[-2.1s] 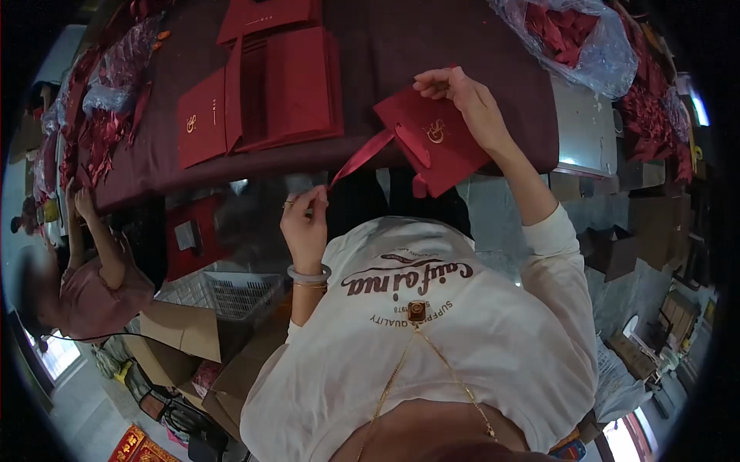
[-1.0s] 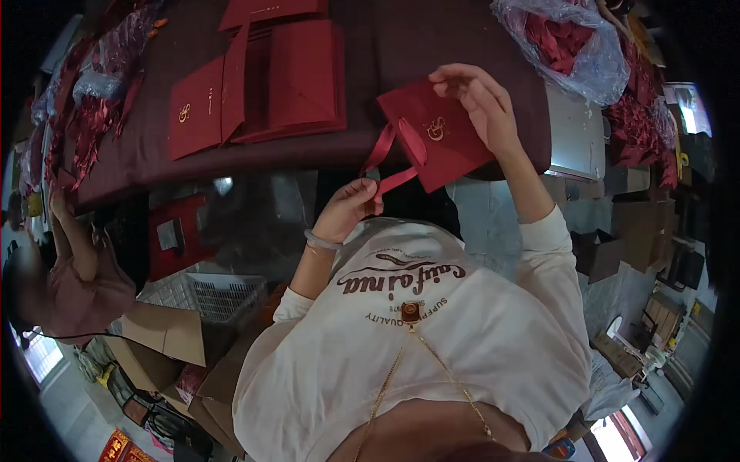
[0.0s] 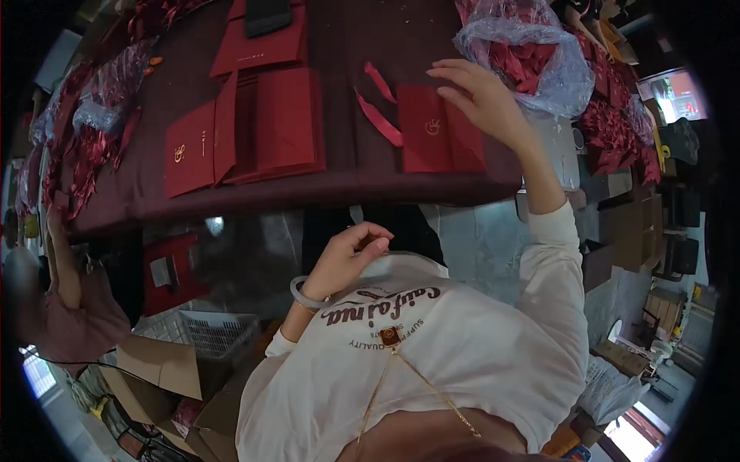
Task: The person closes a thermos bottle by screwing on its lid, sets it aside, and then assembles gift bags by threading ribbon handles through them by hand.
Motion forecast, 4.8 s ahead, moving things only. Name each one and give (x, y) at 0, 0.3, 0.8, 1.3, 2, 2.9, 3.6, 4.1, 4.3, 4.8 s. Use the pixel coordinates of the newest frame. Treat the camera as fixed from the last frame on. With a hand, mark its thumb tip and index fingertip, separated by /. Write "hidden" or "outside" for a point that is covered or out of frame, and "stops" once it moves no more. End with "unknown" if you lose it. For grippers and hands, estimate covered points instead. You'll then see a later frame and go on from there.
red paper gift bag with gold logo: (441, 128) (441, 128) (441, 128) (441, 128) (441, 128) (441, 128) (441, 128) (441, 128) (441, 128) (413, 132)
red satin ribbon: (379, 113) (379, 113) (379, 113) (379, 113) (379, 113) (379, 113) (379, 113) (379, 113) (379, 113) (357, 111)
red satin ribbon: hidden hidden hidden hidden hidden hidden (518, 73) (606, 198) (553, 189) (449, 186)
left hand: (385, 243)/(389, 237) (398, 222)/(405, 212) (413, 216)/(419, 207) (382, 235)/(384, 230) (312, 240)/(313, 236) (332, 245)/(320, 245) (425, 158)/(402, 130) (424, 160)/(398, 139) (419, 162)/(395, 144) (387, 167)/(368, 147)
right hand: (442, 95)/(434, 74) (571, 110)/(564, 99) (609, 173)/(589, 158) (524, 179)/(509, 174) (405, 219)/(404, 210) (405, 248)/(406, 238) (503, 84)/(510, 82) unknown

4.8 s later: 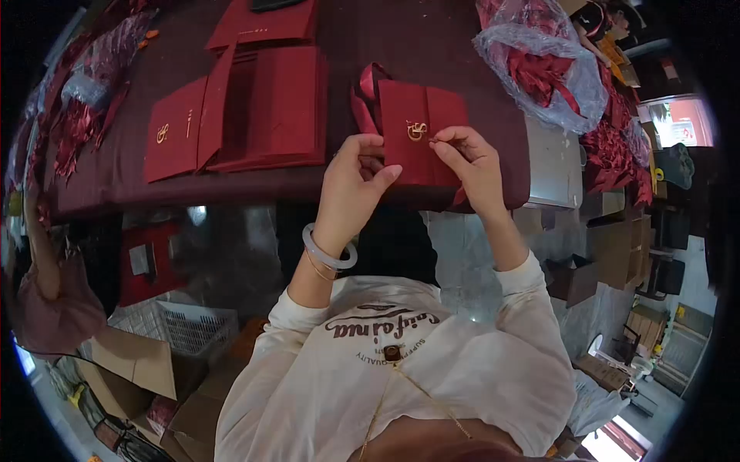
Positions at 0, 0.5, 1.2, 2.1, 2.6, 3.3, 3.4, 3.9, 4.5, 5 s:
red paper gift bag with gold logo: (423, 132) (423, 130) (422, 130) (408, 121) (440, 127) (436, 138) (435, 138) (431, 142) (430, 145) (425, 146)
red satin ribbon: (365, 102) (364, 108) (359, 110) (361, 95) (378, 109) (378, 96) (380, 97) (372, 127) (370, 101) (368, 98)
red satin ribbon: (459, 194) hidden hidden (419, 207) (441, 198) (438, 165) (437, 164) (420, 174) (463, 189) (494, 170)
left hand: (394, 166)/(374, 142) (394, 174)/(382, 144) (393, 179)/(382, 146) (392, 180)/(378, 147) (406, 173)/(407, 141) (402, 165)/(400, 162) (390, 172)/(383, 171) (342, 212)/(342, 186) (408, 159)/(379, 117) (408, 150)/(373, 117)
right hand: (437, 147)/(435, 134) (408, 164)/(405, 154) (411, 173)/(405, 164) (399, 160)/(399, 154) (429, 167)/(426, 155) (432, 176)/(423, 148) (429, 180)/(422, 151) (434, 187)/(423, 162) (510, 195)/(476, 188) (578, 171)/(568, 159)

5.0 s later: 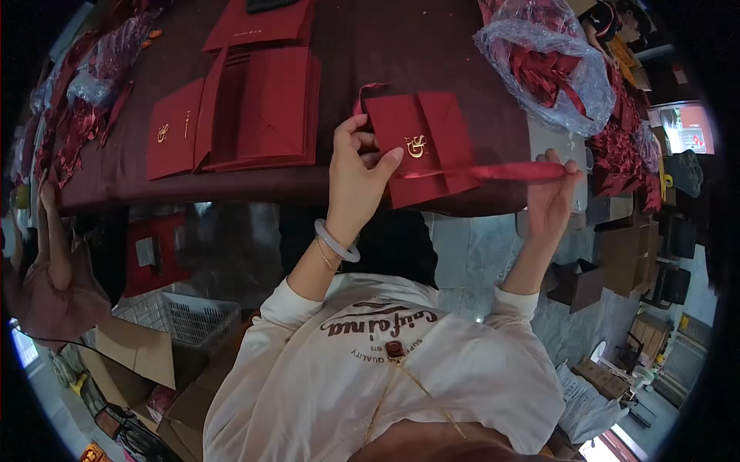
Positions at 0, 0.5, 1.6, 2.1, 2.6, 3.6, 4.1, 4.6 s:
red paper gift bag with gold logo: (421, 147) (422, 146) (419, 151) (425, 154) (429, 166) (437, 162) stops
red satin ribbon: (362, 98) (359, 100) (365, 102) (363, 106) (366, 107) (378, 109) (370, 119) (369, 119)
red satin ribbon: (491, 172) (440, 187) (410, 181) (417, 179) (424, 183) (447, 166) (413, 159) (418, 157)
left hand: (400, 151)/(365, 117) (395, 148)/(377, 123) (394, 155)/(382, 124) (397, 157)/(384, 123) (388, 155)/(379, 125) (382, 157)/(374, 159) (318, 202)/(311, 190) (409, 206)/(405, 195)
right hand: (581, 175)/(570, 162) (472, 120)/(453, 107) (406, 133)/(398, 120) (407, 128)/(402, 124) (396, 129)/(397, 125) (485, 89)/(440, 91) (472, 93)/(431, 98) (461, 95)/(427, 102)

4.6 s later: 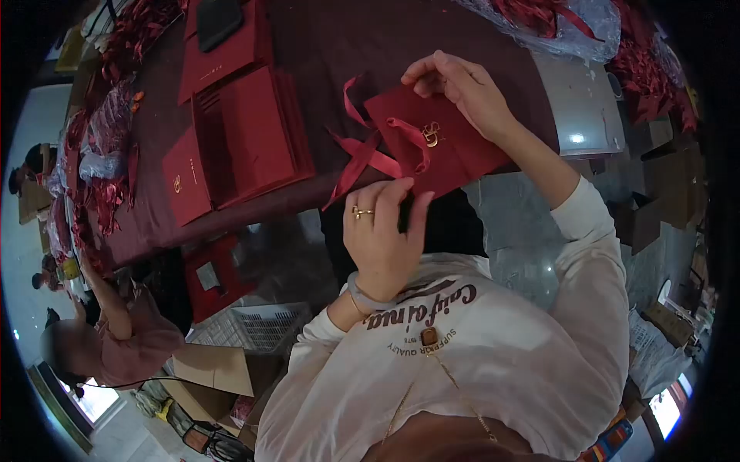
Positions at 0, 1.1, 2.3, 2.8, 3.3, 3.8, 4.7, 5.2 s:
red paper gift bag with gold logo: (438, 135) (436, 134) (436, 135) (478, 31) outside outside stops
red satin ribbon: (353, 113) (353, 110) (352, 113) (363, 37) hidden hidden hidden hidden
red satin ribbon: (413, 139) (415, 142) (401, 146) (445, 18) hidden hidden hidden hidden
red paper gift bag with gold logo: (185, 178) (185, 178) (185, 178) (185, 178) (185, 178) (185, 178) (188, 176) (126, 195)
left hand: (419, 193)/(408, 185) (404, 172)/(394, 161) (411, 201)/(419, 175) (391, 169)/(369, 148) (405, 144)/(392, 118) (405, 146)/(392, 117) (188, 184)/(171, 200) (118, 224)/(123, 207)
right hand: (441, 55)/(409, 74) (417, 102)/(402, 95) (494, 74)/(454, 57) (530, 52)/(529, 16) outside outside (455, 62)/(437, 46) (458, 86)/(445, 75)

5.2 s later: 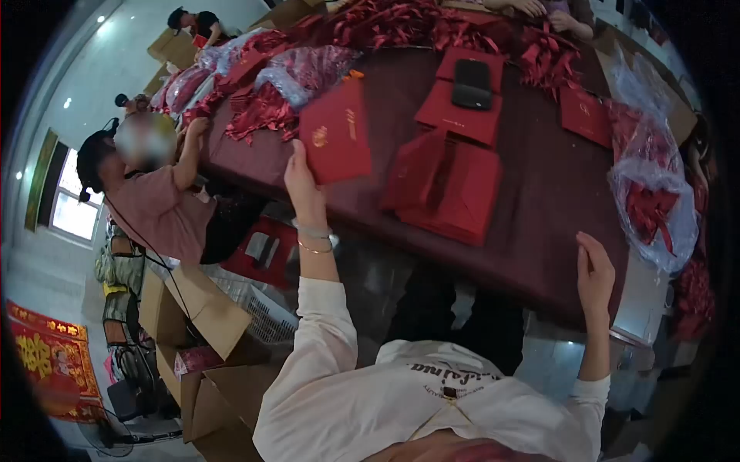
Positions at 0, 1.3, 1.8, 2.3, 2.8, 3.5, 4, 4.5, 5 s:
red paper gift bag with gold logo: (335, 133) (557, 258) (558, 254) (557, 257) (557, 254) (556, 252) (552, 250) stops
red satin ribbon: hidden (662, 241) (661, 253) (624, 248) (602, 262) (599, 262) (589, 251) (581, 241) (581, 238)
left hand: (297, 142)/(309, 136) (535, 276)/(528, 235) (532, 286)/(523, 232) (530, 285)/(525, 250) stops
right hand: (584, 249)/(581, 237) (674, 260)/(678, 259) (669, 292)/(666, 293) (594, 263)/(593, 252) (546, 263)/(544, 256) (540, 269)/(541, 263) (536, 279)/(537, 264) (538, 268)/(536, 258) (535, 266)/(536, 259)

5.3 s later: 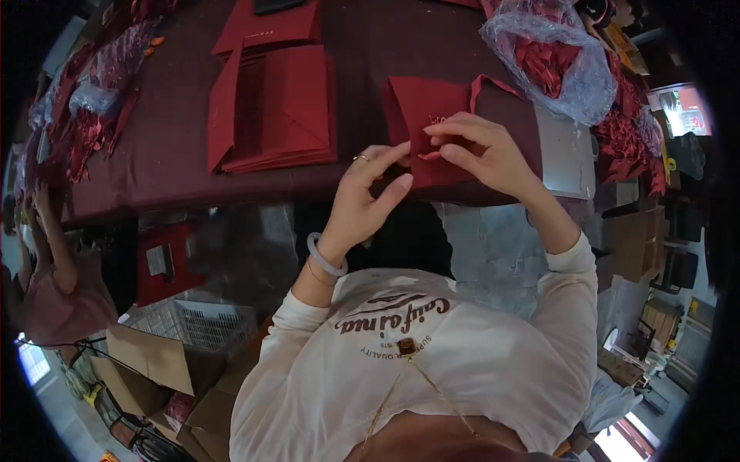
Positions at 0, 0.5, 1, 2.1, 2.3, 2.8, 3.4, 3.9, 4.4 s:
red paper gift bag with gold logo: (431, 129) (439, 131) (432, 136) (442, 148) (439, 148) (435, 149) (436, 152) stops
red satin ribbon: (475, 95) (484, 108) (452, 154) (487, 157) (478, 143) (458, 172) (432, 174) (427, 179) (430, 180)
left hand: (413, 186)/(408, 149) (411, 176)/(409, 167) (376, 209)/(369, 210) (415, 155)/(384, 126) (411, 151)/(386, 125) (393, 142)/(388, 123) (403, 150)/(392, 127) (406, 158)/(392, 132) (407, 162)/(392, 133)
right hand: (443, 159)/(430, 137) (444, 183)/(438, 141) (438, 184)/(435, 142) (544, 139)/(543, 130) (552, 113)/(541, 104) (453, 100)/(430, 89) (412, 127)/(410, 118) (409, 141)/(405, 130) (410, 141)/(407, 131)

